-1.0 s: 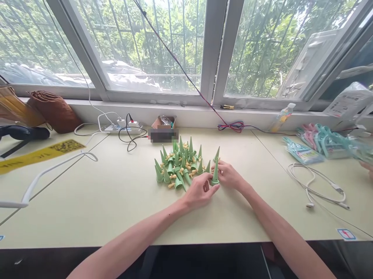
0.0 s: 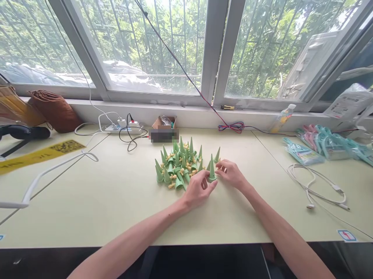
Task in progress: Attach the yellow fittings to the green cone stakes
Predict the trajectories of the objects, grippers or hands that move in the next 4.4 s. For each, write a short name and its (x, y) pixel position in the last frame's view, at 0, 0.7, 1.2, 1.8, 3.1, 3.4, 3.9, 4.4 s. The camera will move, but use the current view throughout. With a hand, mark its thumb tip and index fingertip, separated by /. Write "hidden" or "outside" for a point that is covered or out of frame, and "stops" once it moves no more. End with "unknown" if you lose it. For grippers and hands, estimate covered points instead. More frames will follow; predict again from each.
green cone stake: (212, 170) (211, 170) (210, 171) (211, 171) (206, 167) stops
yellow valve fitting: hidden (219, 165) (218, 162) (219, 161) (212, 171) stops
left hand: (216, 182)/(211, 178) (216, 180)/(211, 178) (217, 182)/(211, 179) (218, 181)/(212, 180) (213, 177)/(209, 174) (213, 176)/(207, 175) (213, 176)/(205, 177) (213, 179)/(203, 180)
right hand: (217, 170)/(216, 170) (217, 167)/(217, 167) (218, 163)/(216, 164) (222, 162)/(218, 161) (214, 171)/(211, 170) (214, 171)/(211, 170) (215, 169)/(212, 170) (215, 168)/(213, 173)

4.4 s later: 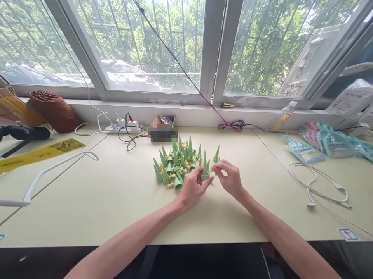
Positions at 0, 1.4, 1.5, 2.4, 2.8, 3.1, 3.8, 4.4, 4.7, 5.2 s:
left hand: (213, 178)/(203, 179) (211, 173)/(202, 174) (211, 173)/(202, 174) (212, 177)/(205, 172) (206, 170)/(206, 171) (205, 168)/(204, 172) (211, 178)/(208, 176) (204, 168)/(202, 174) (206, 172)/(202, 176) (211, 177)/(207, 173)
right hand: (214, 167)/(213, 172) (213, 169)/(210, 167) (213, 169)/(209, 168) (215, 168)/(219, 178) (213, 169)/(214, 173) (211, 173)/(211, 169) (215, 169)/(221, 179) (212, 172)/(209, 169) (212, 172)/(210, 173) (216, 171)/(218, 180)

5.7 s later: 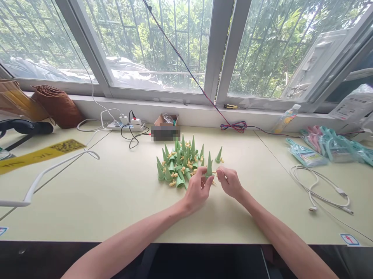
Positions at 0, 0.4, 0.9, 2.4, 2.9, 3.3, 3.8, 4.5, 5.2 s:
green cone stake: (209, 167) (210, 168) (216, 176) (208, 169) (210, 174) (209, 172) (204, 166) (208, 167) (214, 178)
left hand: (213, 178)/(209, 175) (214, 178)/(210, 176) (218, 186)/(215, 180) (213, 176)/(209, 180) (213, 178)/(215, 176) (213, 177)/(214, 176) (209, 170)/(205, 180) (211, 175)/(207, 180) (214, 182)/(218, 180)
right hand: (219, 170)/(223, 181) (219, 174)/(221, 182) (221, 170)/(229, 183) (216, 171)/(216, 178) (217, 170)/(221, 180) (216, 170)/(221, 180) (213, 175)/(212, 174) (216, 174)/(215, 179) (216, 172)/(223, 184)

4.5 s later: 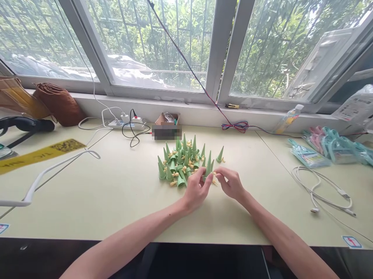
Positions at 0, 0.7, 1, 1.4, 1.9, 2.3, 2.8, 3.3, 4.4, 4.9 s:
green cone stake: (209, 167) (215, 178) (210, 173) (204, 166) (206, 167) (208, 169) (209, 169) (208, 167) (208, 165) (214, 171)
left hand: (212, 175)/(207, 180) (215, 182)/(219, 180) (214, 178)/(214, 179) (210, 170)/(207, 176) (211, 172)/(206, 178) (211, 173)/(206, 179) (211, 174)/(208, 178) (212, 173)/(209, 179) (210, 169)/(204, 178) (214, 178)/(211, 182)
right hand: (218, 174)/(216, 179) (218, 171)/(224, 184) (217, 171)/(216, 176) (213, 177)/(209, 173) (214, 176)/(211, 177) (214, 175)/(214, 180) (213, 174)/(215, 183) (216, 169)/(221, 180) (216, 173)/(215, 178) (218, 172)/(223, 182)

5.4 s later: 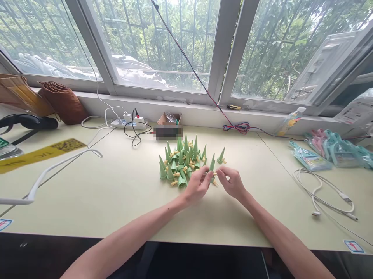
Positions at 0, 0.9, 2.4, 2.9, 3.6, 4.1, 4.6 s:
green cone stake: (212, 167) (211, 167) (210, 166) (211, 168) (214, 169) (212, 184) (210, 184)
yellow valve fitting: (215, 174) (214, 175) (213, 176) (213, 175) (217, 177) (216, 184) (215, 191)
left hand: (213, 173)/(210, 179) (212, 171)/(206, 179) (211, 170)/(208, 179) (212, 172)/(207, 179) (214, 173)/(211, 181) (214, 187)/(219, 183) (213, 181)/(214, 184)
right hand: (218, 170)/(221, 180) (216, 173)/(218, 182) (215, 174)/(218, 183) (214, 172)/(220, 184) (217, 174)/(224, 181) (218, 181)/(220, 184) (222, 174)/(224, 176)

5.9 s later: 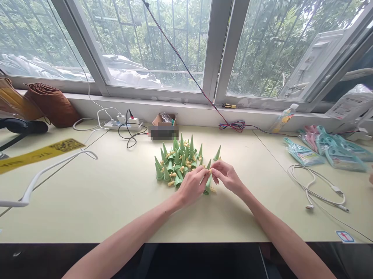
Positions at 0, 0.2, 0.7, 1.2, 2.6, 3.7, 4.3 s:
green cone stake: (207, 184) (207, 184) (207, 185) (208, 184) (206, 168) (199, 166) (198, 166)
yellow valve fitting: (213, 190) (213, 190) (213, 190) (213, 191) (212, 177) (205, 169) (204, 169)
small yellow fitting: (210, 170) (211, 170) (211, 171) (217, 164) (222, 160) (210, 166) (209, 168)
left hand: (210, 175)/(211, 178) (208, 173)/(210, 177) (207, 173)/(209, 176) (213, 181)/(210, 182) (208, 172)/(211, 171) (200, 165)/(202, 164) (201, 165)/(203, 164)
right hand: (212, 169)/(213, 172) (212, 169)/(213, 171) (213, 169)/(214, 172) (218, 164)/(220, 168) (225, 160)/(223, 160) (214, 168)/(210, 167) (211, 170)/(209, 168)

